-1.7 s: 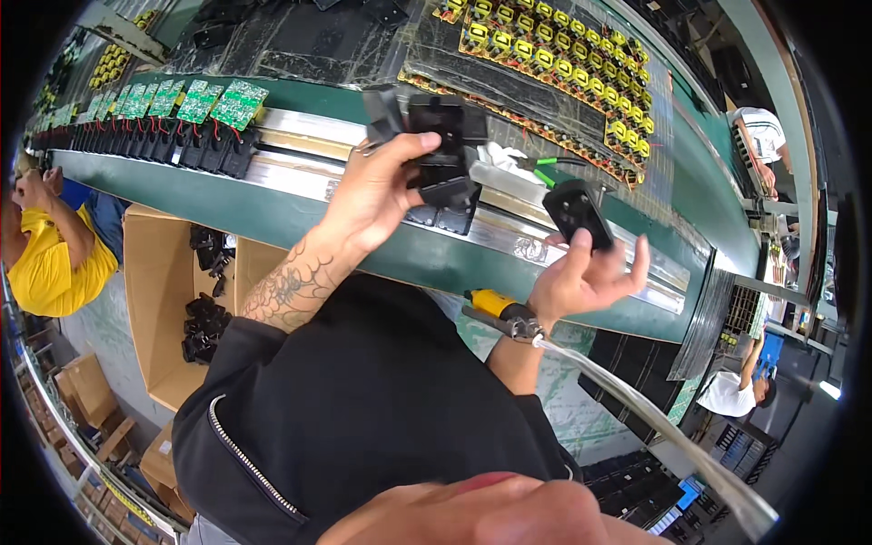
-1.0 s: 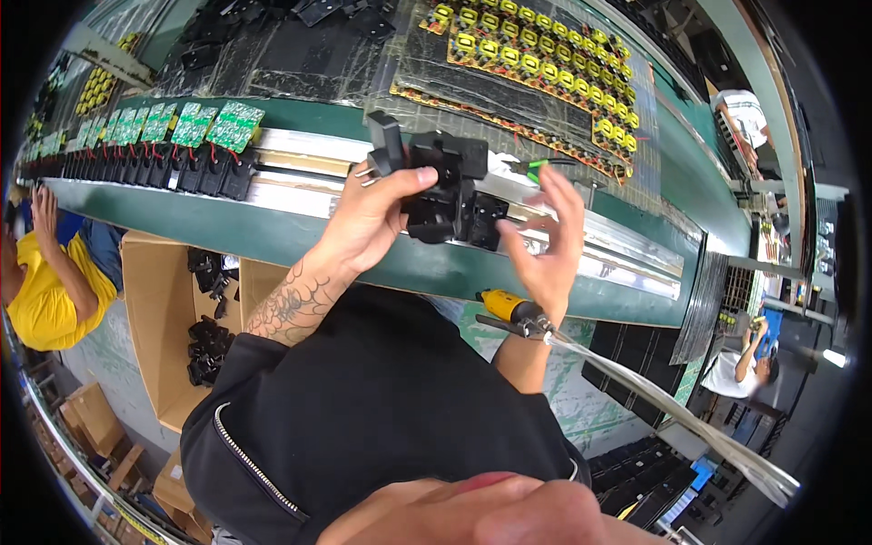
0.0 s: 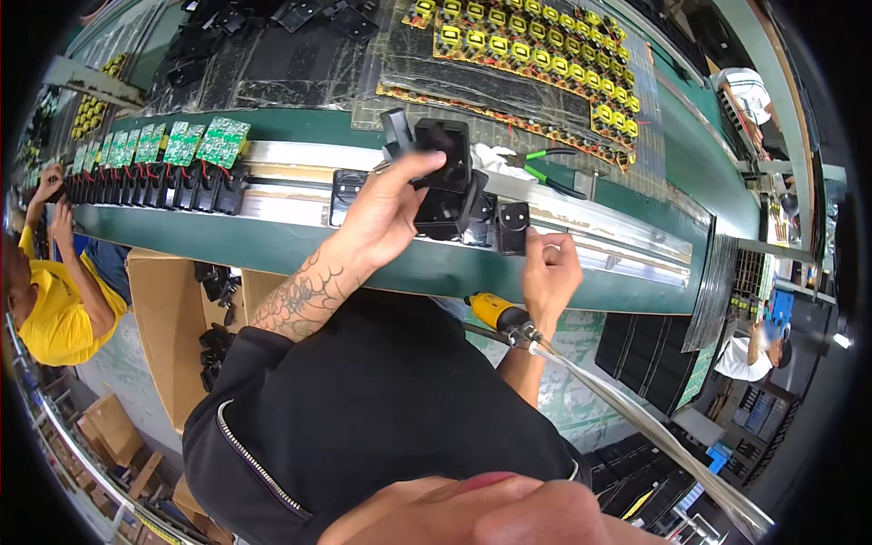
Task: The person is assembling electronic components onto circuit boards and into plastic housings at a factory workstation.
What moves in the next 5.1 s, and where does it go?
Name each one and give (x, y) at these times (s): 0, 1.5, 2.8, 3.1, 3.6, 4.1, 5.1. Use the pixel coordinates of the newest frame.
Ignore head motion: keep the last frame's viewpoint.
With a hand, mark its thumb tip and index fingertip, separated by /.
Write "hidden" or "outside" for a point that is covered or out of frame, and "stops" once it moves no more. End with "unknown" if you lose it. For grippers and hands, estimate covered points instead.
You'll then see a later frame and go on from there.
bunch of black plastic housings: (439, 174) (477, 202) (321, 201) (270, 207) (315, 191) (288, 198) hidden
black plastic housing: hidden hidden (623, 255) (592, 236) (591, 242) (576, 235) (560, 226)
row of black plastic housings: (422, 208) (422, 208) (422, 208) (422, 208) (440, 219) (428, 212) (404, 210)
left hand: (427, 161)/(447, 154) (497, 236)/(504, 202) (352, 221)/(336, 182) (285, 218)/(271, 192) (324, 173)/(316, 155) (306, 190)/(301, 169) (317, 198)/(312, 188)
right hand: (531, 240)/(539, 244) (558, 241)/(580, 211) (612, 260)/(623, 246) (595, 254)/(600, 241) (599, 265)/(603, 256) (599, 253)/(600, 246) (578, 217)/(574, 211)

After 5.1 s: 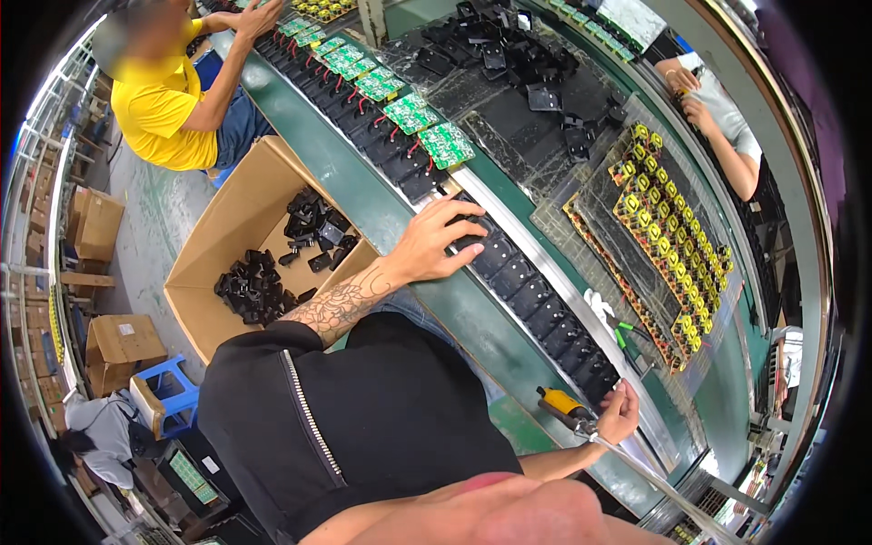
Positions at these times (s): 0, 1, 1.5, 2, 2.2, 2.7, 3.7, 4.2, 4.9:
row of black plastic housings: (534, 302) (562, 335) (569, 338) (565, 336) (570, 334) (567, 327) (567, 327) (567, 327) (565, 314)
green circuit board with yellow transformer: hidden hidden hidden hidden hidden hidden (651, 244) (692, 228) (496, 155)
left hand: (478, 245)/(482, 235) (466, 237)/(478, 216) (461, 228)/(476, 204) (468, 240)/(479, 221) (475, 252)/(487, 236) (471, 256)/(480, 244) (466, 241)/(475, 225) (575, 243)/(591, 230) (489, 168)/(490, 133)
right hand: (623, 388)/(621, 382) (620, 394)/(622, 393) (605, 388)/(609, 388) (604, 393)/(605, 392) (616, 404)/(616, 397) (645, 280)/(653, 269) (678, 244)/(676, 232) (703, 236)/(711, 232) (472, 285)/(479, 250)

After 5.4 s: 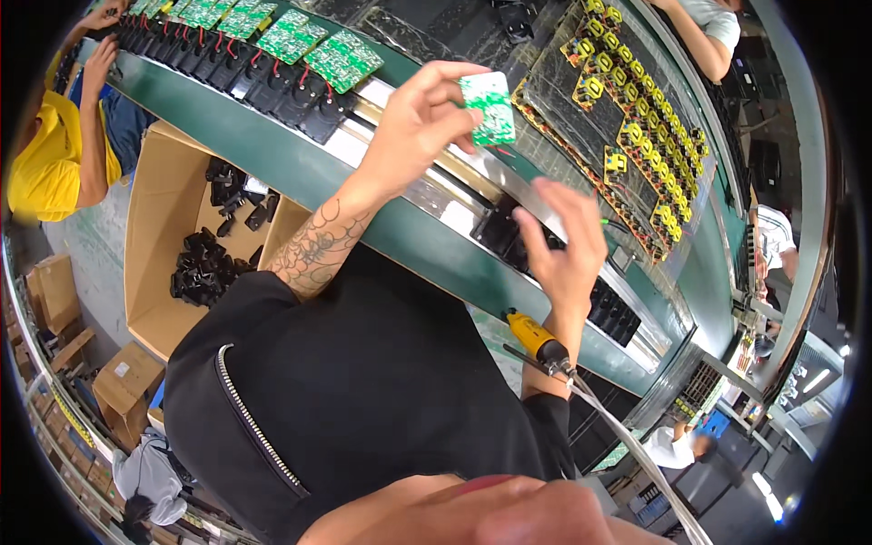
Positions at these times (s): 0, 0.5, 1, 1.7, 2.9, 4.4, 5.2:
green circuit board with yellow transformer: (488, 109) (544, 173) (533, 173) (528, 176) (500, 173) (502, 181) (519, 192)
yellow hanging power screwdriver: (538, 342) (538, 342) (538, 342) (538, 342) (521, 351) (558, 236) (526, 357)
left hand: (473, 118)/(483, 72) (528, 180)/(549, 144) (517, 183)/(539, 150) (511, 186)/(531, 153) (497, 175)/(511, 152) (499, 183)/(515, 159) (514, 195)/(535, 176)
right hand: (503, 224)/(509, 199) (523, 211)/(530, 204) (516, 209)/(519, 209) (516, 210)/(521, 212) (513, 380)/(501, 360) (568, 222)/(571, 208) (529, 231)/(533, 219)

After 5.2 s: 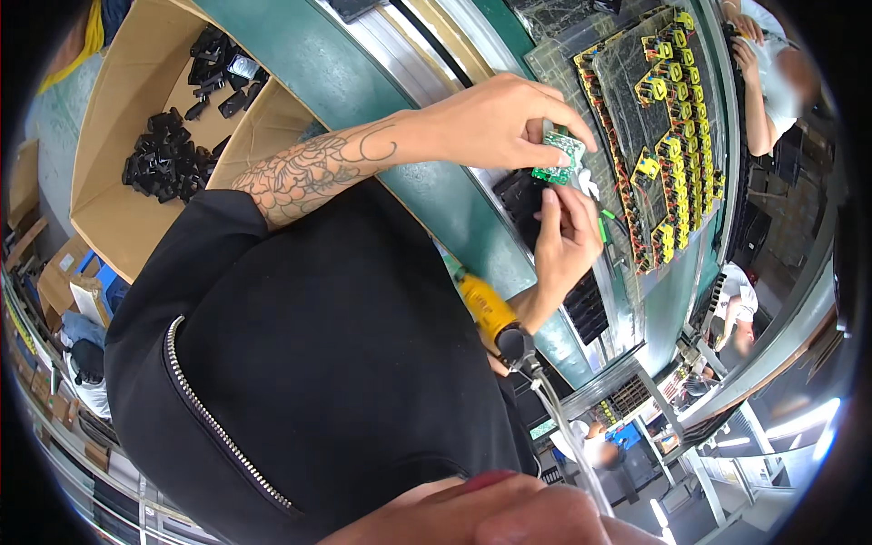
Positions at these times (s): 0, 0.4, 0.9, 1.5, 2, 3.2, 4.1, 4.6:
green circuit board with yellow transformer: (560, 157) (579, 166) (575, 166) (568, 177) (560, 170) (557, 153) stops
yellow hanging power screwdriver: (492, 315) (492, 315) (492, 315) (492, 315) (516, 325) (590, 235) (583, 226) (574, 285)
left hand: (554, 157)/(584, 147) (576, 162)/(601, 158) (569, 164)/(597, 159) (562, 169)/(589, 161) (556, 164)/(578, 147) (552, 157)/(574, 131) stops
right hand: (550, 200)/(555, 189) (553, 190)/(555, 189) (549, 194)/(553, 193) (547, 197)/(552, 197) (550, 360)/(553, 334) (607, 240)/(629, 226) (598, 226)/(617, 220) (592, 315)/(616, 286)

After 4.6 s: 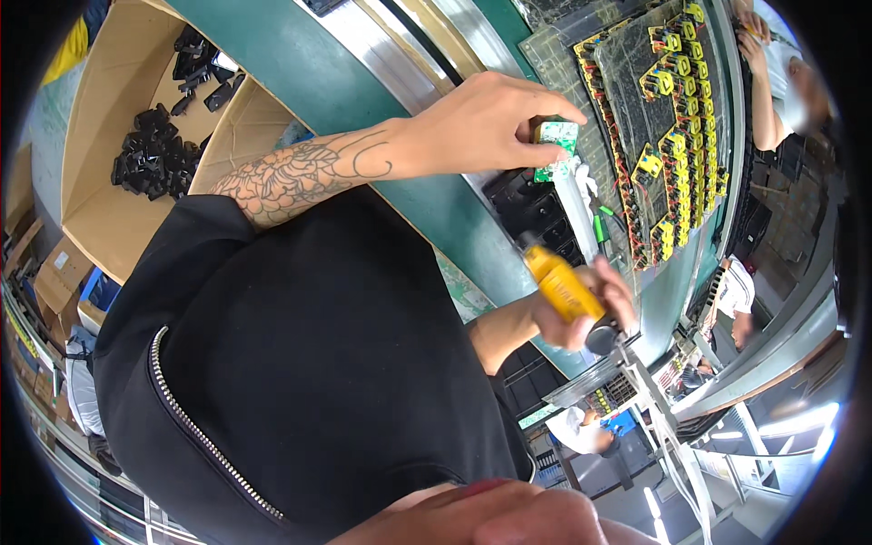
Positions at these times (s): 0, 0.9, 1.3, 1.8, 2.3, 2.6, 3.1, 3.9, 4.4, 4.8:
row of black plastic housings: (548, 243) (548, 243) (548, 243) (548, 243) (543, 242) (547, 226) (455, 73) outside outside outside
green circuit board with yellow transformer: (555, 150) outside hidden hidden hidden hidden hidden hidden hidden hidden
green circuit board with yellow transformer: (649, 163) (649, 163) (649, 163) (643, 161) (598, 320) (588, 314) (563, 200) (646, 131) (653, 134) (661, 140)
yellow hanging power screwdriver: (565, 290) (531, 356) stops
left hand: (549, 155)/(571, 127) (419, 48)/(427, 36) (452, 171)/(471, 174) (447, 170)/(471, 173) (445, 162)/(470, 168) (438, 162)/(462, 171) (325, 37)/(334, 22) (479, 173)/(502, 173) (342, 77)/(353, 54) (207, 137)/(209, 133)
right hand: (583, 320)/(610, 291) (579, 345)/(555, 277) (617, 244)/(625, 237) (629, 178)/(650, 172) (590, 324)/(602, 321) (584, 317)/(593, 306) (560, 222)/(567, 196) (632, 154)/(659, 142) (642, 153)/(655, 145) (640, 141)/(645, 128)

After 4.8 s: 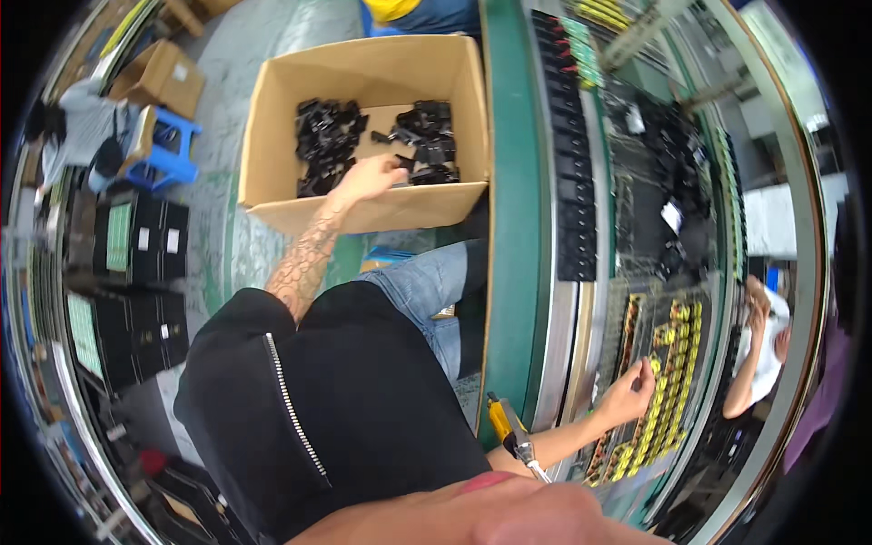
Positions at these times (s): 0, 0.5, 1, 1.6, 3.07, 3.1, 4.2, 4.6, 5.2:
handful of black plastic housings: hidden hidden hidden hidden (402, 205) (402, 206) (637, 130) (661, 160) (661, 160)
left hand: (389, 176)/(384, 176) (309, 150)/(288, 139) (336, 190)/(337, 173) (324, 190)/(318, 207) (391, 177)/(390, 187) (393, 175)/(391, 186) (641, 103)/(643, 113) (652, 114)/(658, 99) (335, 168)/(315, 155)
right hand: (641, 360)/(647, 355) (549, 372)/(549, 362) (390, 250)/(382, 243) (408, 185)/(415, 191) (403, 186)/(399, 200) (403, 185)/(399, 199) (649, 125)/(656, 122) (693, 204)/(684, 196) (397, 198)/(403, 208)

